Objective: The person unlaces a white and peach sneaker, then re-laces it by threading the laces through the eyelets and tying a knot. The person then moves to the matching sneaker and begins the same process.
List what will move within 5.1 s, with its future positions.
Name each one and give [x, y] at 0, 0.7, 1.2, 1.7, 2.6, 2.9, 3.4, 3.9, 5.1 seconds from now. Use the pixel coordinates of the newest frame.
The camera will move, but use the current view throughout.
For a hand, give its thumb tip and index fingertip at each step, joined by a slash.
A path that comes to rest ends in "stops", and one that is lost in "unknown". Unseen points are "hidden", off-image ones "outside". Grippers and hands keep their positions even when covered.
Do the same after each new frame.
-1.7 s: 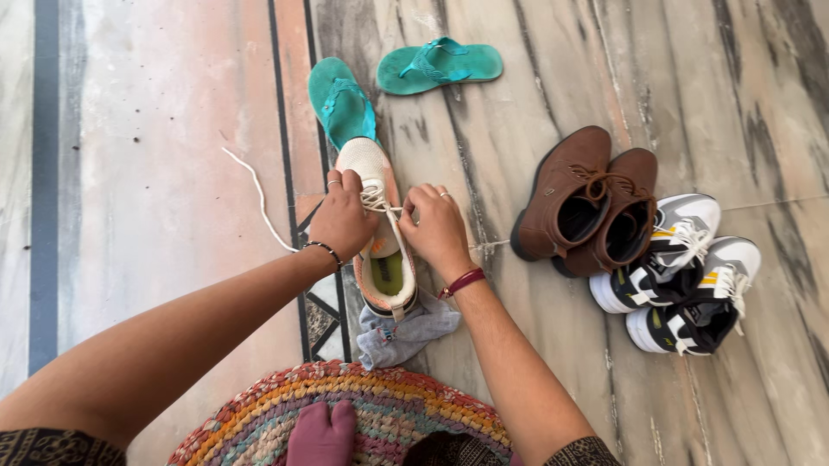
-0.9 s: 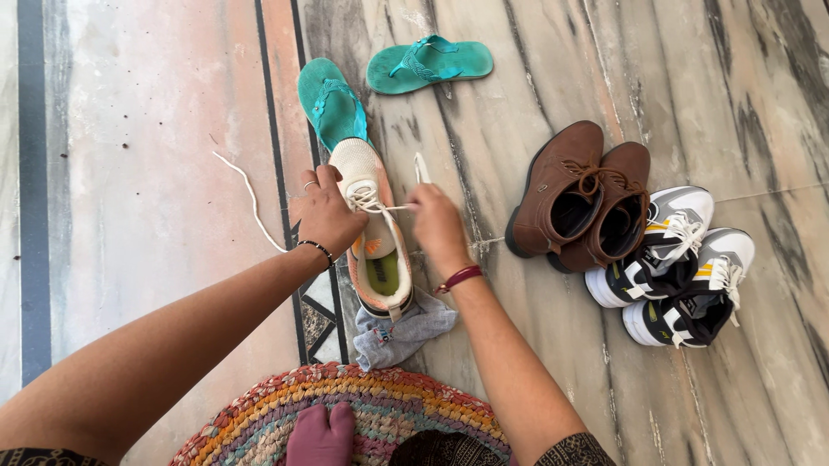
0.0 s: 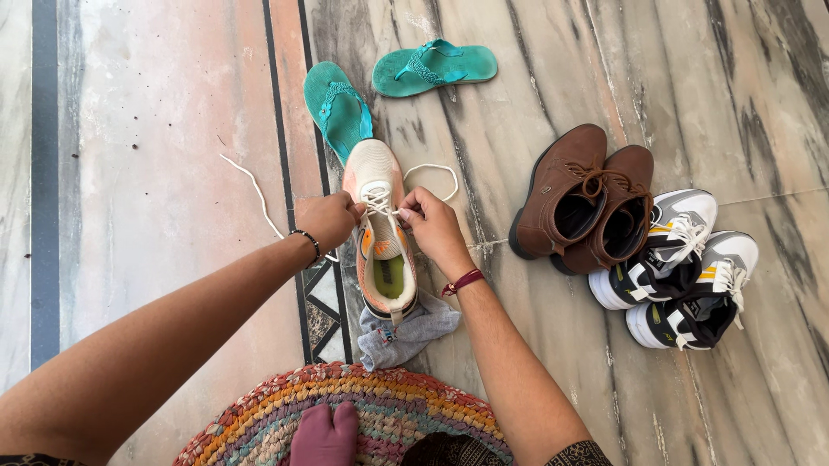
white shoelace: [378, 205] [392, 185] [388, 200] [387, 199] [389, 196] [396, 202] stops
left hand: [364, 204]/[351, 219] [396, 178]/[391, 192] [388, 151]/[388, 156] [315, 143]/[313, 151] [358, 147]/[349, 136] [398, 187]/[408, 166] [351, 161]/[343, 164] [367, 172]/[360, 176] [391, 191]/[385, 190]
right hand: [403, 211]/[404, 211] [374, 201]/[381, 170] [390, 191]/[397, 150] [429, 198]/[430, 195] [413, 200]/[406, 179] [405, 186]/[401, 180] [444, 201]/[450, 194] [447, 191]/[465, 158] [400, 198]/[401, 193]

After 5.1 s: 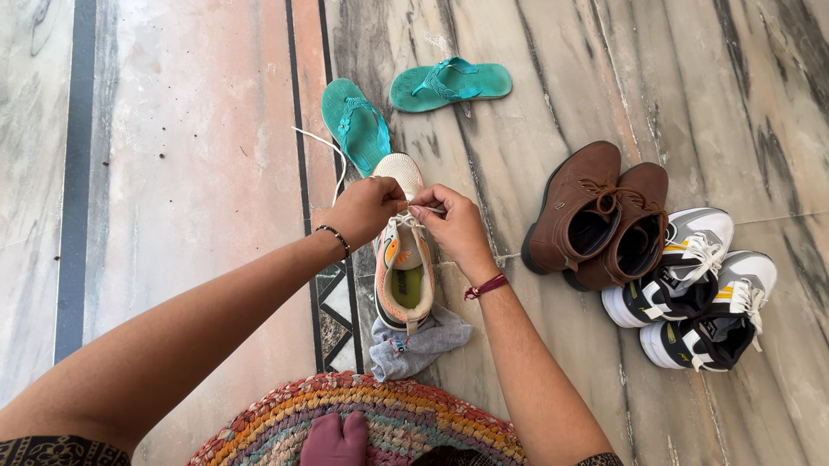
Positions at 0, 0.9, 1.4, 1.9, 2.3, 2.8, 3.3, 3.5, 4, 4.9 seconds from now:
left hand: [403, 204]/[398, 202] [397, 229]/[377, 224] [391, 219]/[386, 220] [394, 239]/[378, 235] [381, 235]/[382, 232] [382, 235]/[383, 232] [383, 235]/[384, 232] [387, 235]/[385, 232] [390, 236]/[383, 236] [344, 206]/[344, 203]
right hand: [413, 210]/[414, 206] [417, 215]/[421, 213] [421, 214]/[421, 213] [410, 227]/[413, 223] [399, 232]/[403, 231] [398, 234]/[403, 233] [395, 234]/[402, 234] [395, 235]/[401, 233] [398, 234]/[404, 225] [414, 237]/[424, 232]

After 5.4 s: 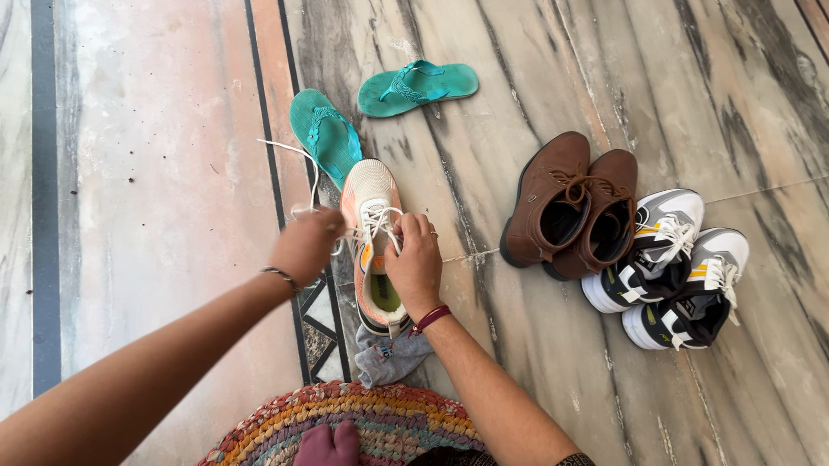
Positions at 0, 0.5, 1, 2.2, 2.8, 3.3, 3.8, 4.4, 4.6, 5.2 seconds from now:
white and peach sneaker: [376, 246] [374, 246] [368, 245] [371, 267] [371, 267] [371, 267] [371, 267] [371, 267] [374, 254] [365, 249]
white shoelace: [372, 223] [371, 222] [365, 221] [361, 231] [363, 238] [362, 241] [369, 237] [374, 230] [373, 220] [366, 216]
left hand: [338, 230]/[337, 227] [318, 243]/[352, 237] [336, 231]/[341, 243] [306, 181]/[313, 200] [348, 189]/[342, 185] [358, 231]/[345, 238] [372, 232]/[371, 220] [363, 223]/[355, 221] [369, 233]/[365, 229] [376, 235]/[370, 234]
right hand: [390, 241]/[399, 233] [390, 236]/[391, 224] [389, 241]/[389, 225] [369, 231]/[368, 222] [372, 224]/[368, 217] [375, 236]/[373, 229] [382, 240]/[379, 236] [374, 251]/[396, 231] [390, 250]/[394, 239] [392, 240]/[389, 237]

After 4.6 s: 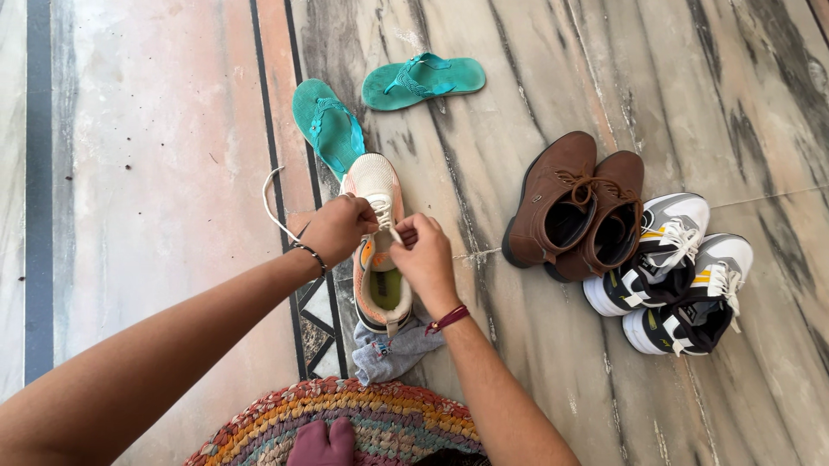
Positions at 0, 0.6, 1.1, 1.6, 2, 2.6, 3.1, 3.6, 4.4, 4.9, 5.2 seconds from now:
white shoelace: [378, 214] [371, 209] [373, 204] [371, 204] [372, 204] [378, 227] [381, 233] [373, 229] stops
left hand: [374, 226]/[370, 221] [381, 229]/[375, 227] [382, 228]/[375, 229] [378, 230]/[379, 230] [380, 231]/[371, 223] [361, 242]/[362, 216] [365, 246]/[362, 226] [362, 242]/[353, 225] [367, 242]/[352, 223] [368, 236]/[345, 207] [365, 240]/[355, 221]
right hand: [394, 243]/[399, 233] [396, 234]/[393, 230] [395, 234]/[393, 230] [396, 233]/[393, 229] [401, 226]/[394, 227] [415, 222]/[418, 223] [421, 235]/[427, 209] [390, 247]/[394, 244] [415, 236]/[417, 218] [430, 250]/[411, 242] [428, 249]/[415, 250]

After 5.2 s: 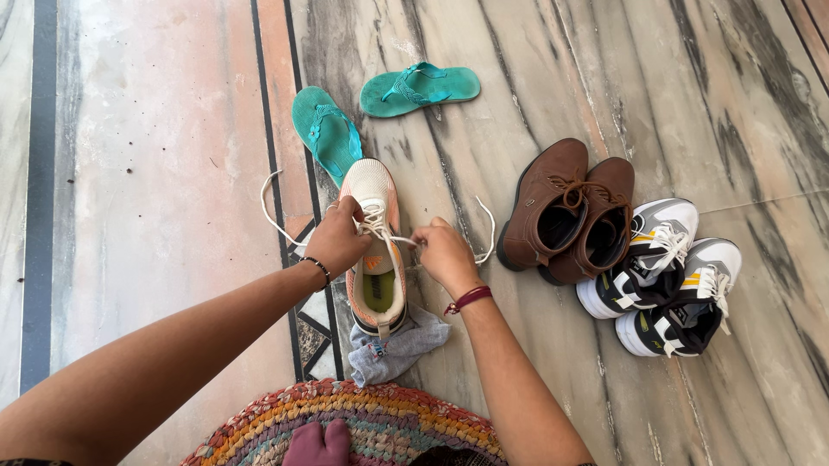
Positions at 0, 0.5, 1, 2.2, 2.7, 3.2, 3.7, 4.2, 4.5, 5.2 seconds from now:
white and peach sneaker: [374, 246] [374, 241] [374, 241] [376, 246] [372, 247] [376, 245] [381, 244] [386, 232] stops
white shoelace: [377, 225] [379, 219] [379, 218] [385, 225] [382, 224] [385, 223] [385, 221] [391, 211] [399, 208] [390, 207]
left hand: [365, 239]/[356, 221] [368, 237]/[365, 231] [369, 242]/[368, 228] [377, 240]/[372, 236] [375, 238]/[371, 236] [380, 237]/[372, 222] [370, 239]/[358, 236] [372, 214]/[362, 222] [382, 202]/[379, 201] [340, 160]/[336, 147]
right hand: [427, 249]/[414, 250] [395, 236]/[399, 232] [396, 237]/[400, 235] [414, 237]/[409, 235] [394, 240]/[404, 241] [403, 238]/[411, 236] [405, 238]/[411, 237] [407, 227]/[416, 224] [430, 208]/[426, 189] [432, 207]/[425, 206]

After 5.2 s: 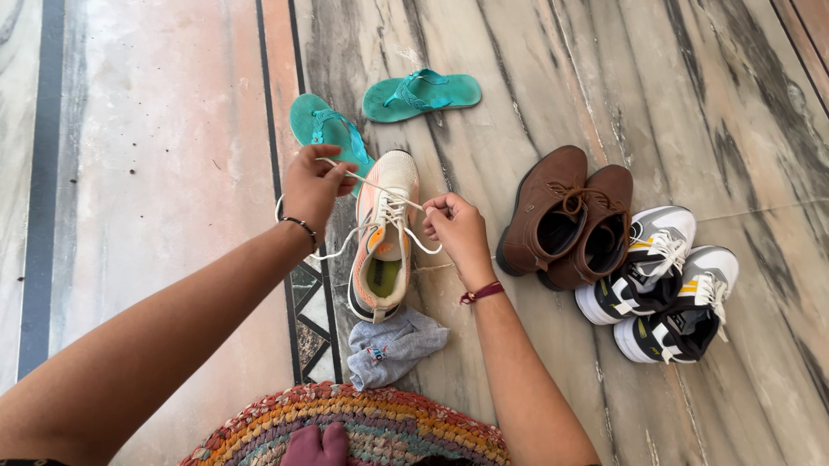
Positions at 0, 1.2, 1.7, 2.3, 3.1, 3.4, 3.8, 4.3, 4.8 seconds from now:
left hand: [342, 164]/[338, 151] [386, 228]/[391, 227] [394, 249]/[375, 221] [377, 239]/[368, 231] [376, 237]/[370, 231] [375, 237]/[369, 234] [378, 238]/[370, 235] [380, 241]/[369, 232] [381, 222]/[373, 223]
right hand: [432, 210]/[426, 209] [431, 188]/[431, 190] [407, 208]/[401, 204] [397, 226]/[397, 222] [389, 231]/[392, 229] [386, 232]/[388, 231] [383, 229]/[389, 229] [387, 234]/[389, 224] [388, 237]/[401, 199]

